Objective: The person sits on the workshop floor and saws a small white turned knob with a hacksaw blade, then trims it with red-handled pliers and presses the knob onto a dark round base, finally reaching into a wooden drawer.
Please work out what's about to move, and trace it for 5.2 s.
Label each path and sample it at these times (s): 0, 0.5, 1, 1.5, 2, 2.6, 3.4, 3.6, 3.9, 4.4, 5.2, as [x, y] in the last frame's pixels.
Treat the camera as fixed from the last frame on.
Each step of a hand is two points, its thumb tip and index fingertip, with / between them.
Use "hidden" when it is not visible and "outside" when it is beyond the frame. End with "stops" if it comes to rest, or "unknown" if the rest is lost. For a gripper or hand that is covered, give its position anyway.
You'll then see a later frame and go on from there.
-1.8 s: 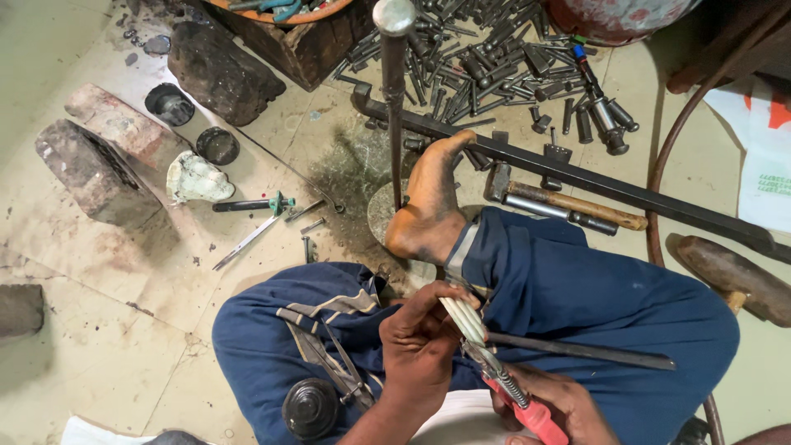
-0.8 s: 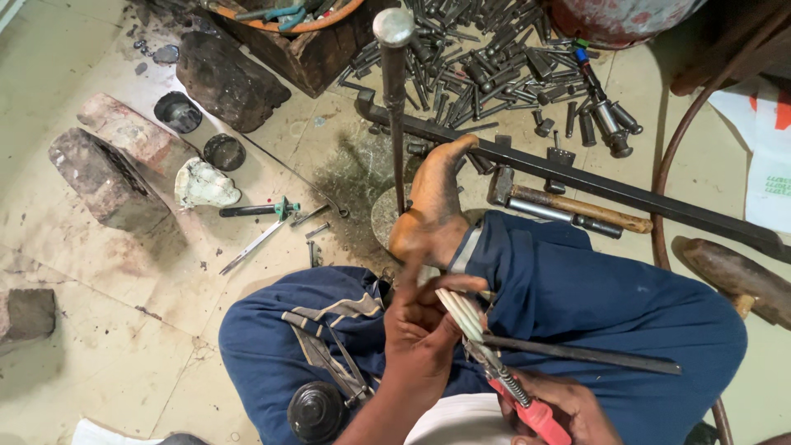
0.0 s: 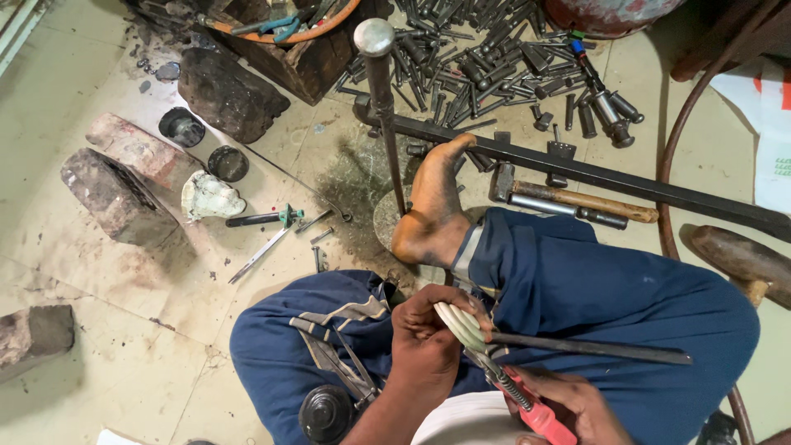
red-handled cutting pliers: [520, 398] [518, 397] [517, 410] [535, 396] [535, 392] [535, 395] [536, 395] [537, 395] [534, 395] stops
left hand: [479, 328]/[467, 307] [469, 332]/[470, 311] [462, 323]/[465, 311] [469, 317]/[467, 310] [478, 321]/[483, 313] [474, 319]/[480, 315] [469, 323]/[483, 316] [467, 323]/[484, 318] [461, 322]/[482, 318] [454, 328]/[479, 320] [441, 327]/[469, 314]
right hand: [518, 437]/[506, 369] [515, 438]/[501, 370] [526, 414]/[503, 371] [546, 395]/[520, 368] [535, 435]/[517, 362] [535, 433]/[521, 370] [538, 434]/[522, 370] [536, 432]/[522, 369] [534, 438]/[516, 368] stops

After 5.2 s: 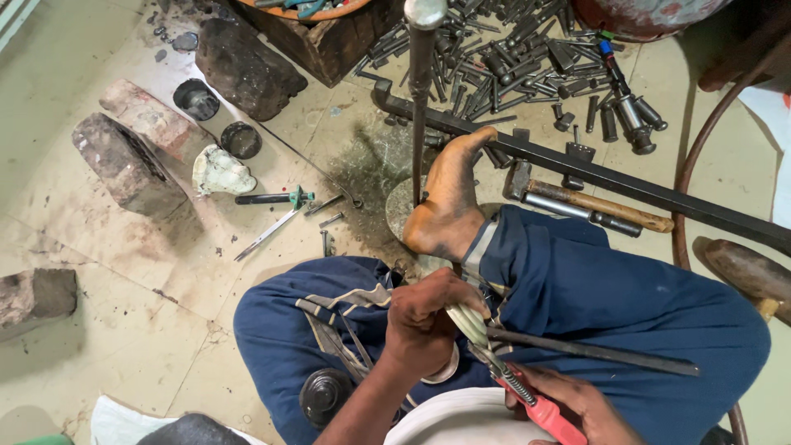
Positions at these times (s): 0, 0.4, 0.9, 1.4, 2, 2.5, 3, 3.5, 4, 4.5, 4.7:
white ridged round knob lid: [467, 323] [476, 327] [470, 328] [474, 333] [465, 339] [462, 336] [467, 336] stops
red-handled cutting pliers: [525, 394] [530, 396] [523, 399] [522, 400] [510, 406] stops
right hand: [528, 440]/[508, 369] [526, 439]/[514, 366] [523, 441]/[513, 377] [521, 443]/[508, 371] [511, 444]/[501, 377] outside/[496, 374] outside/[505, 377] stops

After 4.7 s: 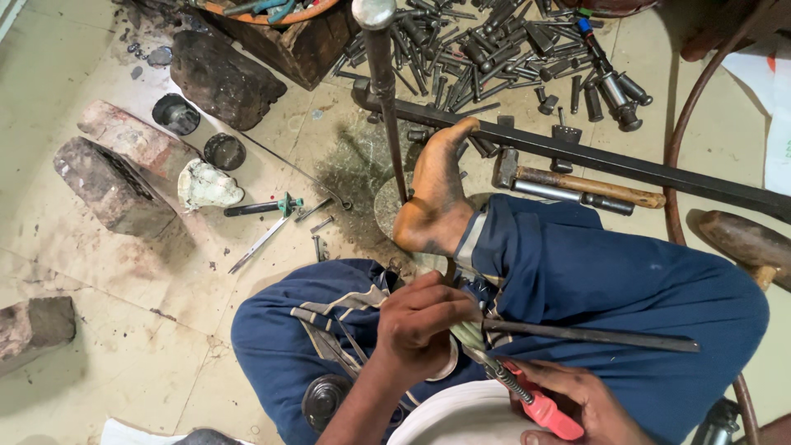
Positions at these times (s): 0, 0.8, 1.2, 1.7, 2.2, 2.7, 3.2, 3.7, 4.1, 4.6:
white ridged round knob lid: [467, 334] [458, 336] [458, 338] [461, 343] [455, 335] [444, 324] [439, 291] [435, 297] [450, 287] [434, 272]
red-handled cutting pliers: [522, 392] [506, 394] [504, 396] [502, 396] [512, 397] [577, 346] [606, 354] [610, 346] [591, 333] [533, 308]
left hand: [446, 323]/[474, 309] [443, 331]/[464, 310] [447, 337]/[467, 312] [459, 341]/[469, 317] [443, 328]/[466, 295] [408, 302]/[412, 257] [413, 282]/[395, 258] [412, 291]/[405, 274] [434, 293]/[434, 276] [435, 270]/[439, 248]
right hand: [527, 437]/[512, 367] [516, 439]/[493, 373] [514, 441]/[493, 382] [513, 438]/[500, 376] [528, 415]/[502, 369] [581, 396]/[576, 333] [614, 335]/[627, 287] [609, 329]/[624, 292] [587, 323]/[591, 298] [548, 314]/[507, 312]

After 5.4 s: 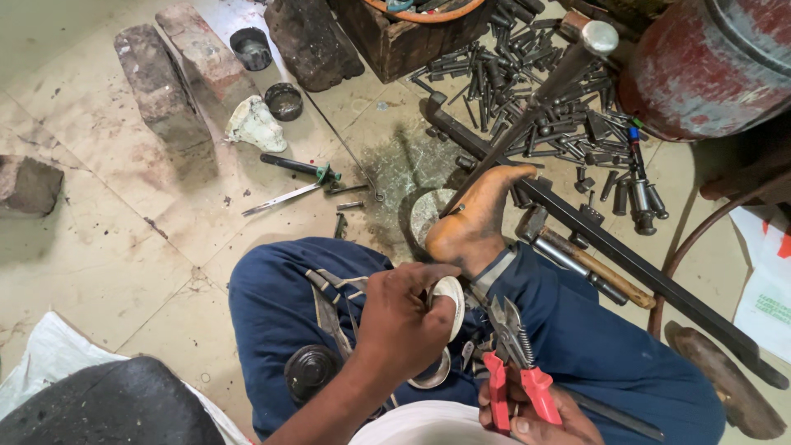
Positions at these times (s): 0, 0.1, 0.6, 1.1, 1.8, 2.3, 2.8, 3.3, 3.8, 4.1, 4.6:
white ridged round knob lid: [447, 308] [449, 307] [454, 298] [445, 296] [391, 273] [294, 279] [398, 320] [437, 334] [429, 339] [426, 334] [492, 337]
red-handled cutting pliers: [513, 352] [511, 352] [513, 356] [507, 358] [612, 401] [653, 425] [640, 400] stops
small silver cup with dark interior: [431, 371] [431, 371] [431, 371] [431, 371] [431, 371] [431, 371] [431, 371] [431, 371] [431, 371] [431, 371] [428, 354]
left hand: [441, 297]/[456, 273] [443, 299]/[457, 273] [448, 296]/[464, 278] [454, 305]/[448, 295] [401, 281]/[400, 253] [248, 267]/[294, 248] [355, 278]/[413, 259] [392, 293]/[467, 281] [392, 297]/[457, 320] [394, 290]/[461, 309] [442, 332]/[437, 258]
right hand: [523, 426]/[495, 368] [519, 425]/[493, 365] [514, 425]/[498, 371] [498, 428]/[489, 370] [579, 444]/[627, 387] outside [535, 392]/[548, 350] [463, 372]/[471, 320] [468, 366]/[457, 342] [462, 367]/[453, 341] [500, 354]/[496, 303]

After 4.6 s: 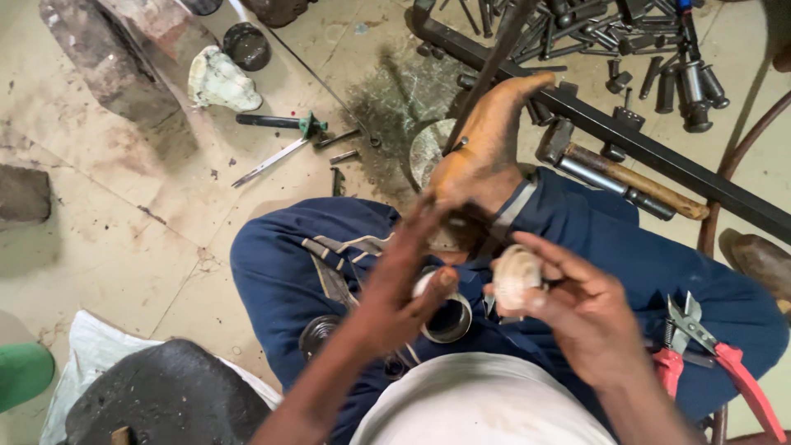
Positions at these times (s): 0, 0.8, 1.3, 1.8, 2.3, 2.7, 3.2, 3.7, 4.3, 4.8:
white ridged round knob lid: [517, 279] [511, 323] [511, 335] [512, 341] [490, 347] [480, 349] [480, 356] [486, 360] [487, 369] [494, 370]
small silver cup with dark interior: [445, 313] [476, 323] [481, 336] [480, 341] hidden hidden hidden hidden hidden hidden
left hand: [457, 289]/[445, 205] [465, 367]/[484, 269] [495, 387]/[501, 277] [498, 391]/[505, 293] [489, 403]/[494, 303] [480, 394]/[482, 310] [479, 407]/[483, 316] [485, 409]/[485, 316] [483, 422]/[487, 323] [494, 419]/[494, 325]
right hand: [526, 297]/[518, 241] [509, 365]/[529, 283] [510, 374]/[550, 273] [510, 384]/[552, 278] [519, 396]/[544, 292] [505, 391]/[525, 298] [504, 394]/[525, 299] [509, 401]/[531, 305] [512, 414]/[540, 313] [526, 411]/[547, 309]

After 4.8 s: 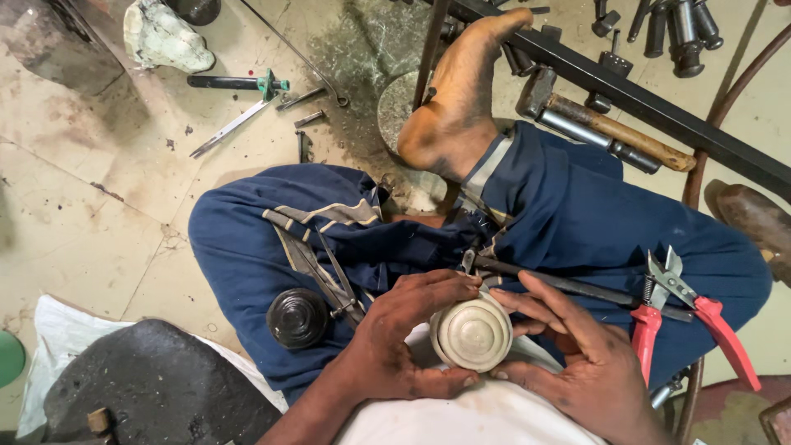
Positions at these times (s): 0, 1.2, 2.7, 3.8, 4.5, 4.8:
white ridged round knob lid: [473, 334] [488, 351] [483, 350] [484, 349] [470, 345] [467, 347]
small silver cup with dark interior: hidden [464, 322] [450, 342] [449, 343] [439, 333] [435, 334]
left hand: [473, 382]/[471, 290] [481, 399]/[465, 263] [470, 403]/[480, 306] [473, 397]/[486, 301] [466, 398]/[471, 297] [463, 397]/[466, 301]
right hand: [506, 372]/[527, 271] [513, 390]/[544, 299] [498, 399]/[534, 296] [508, 385]/[539, 284] [492, 384]/[524, 284] [488, 389]/[519, 285]

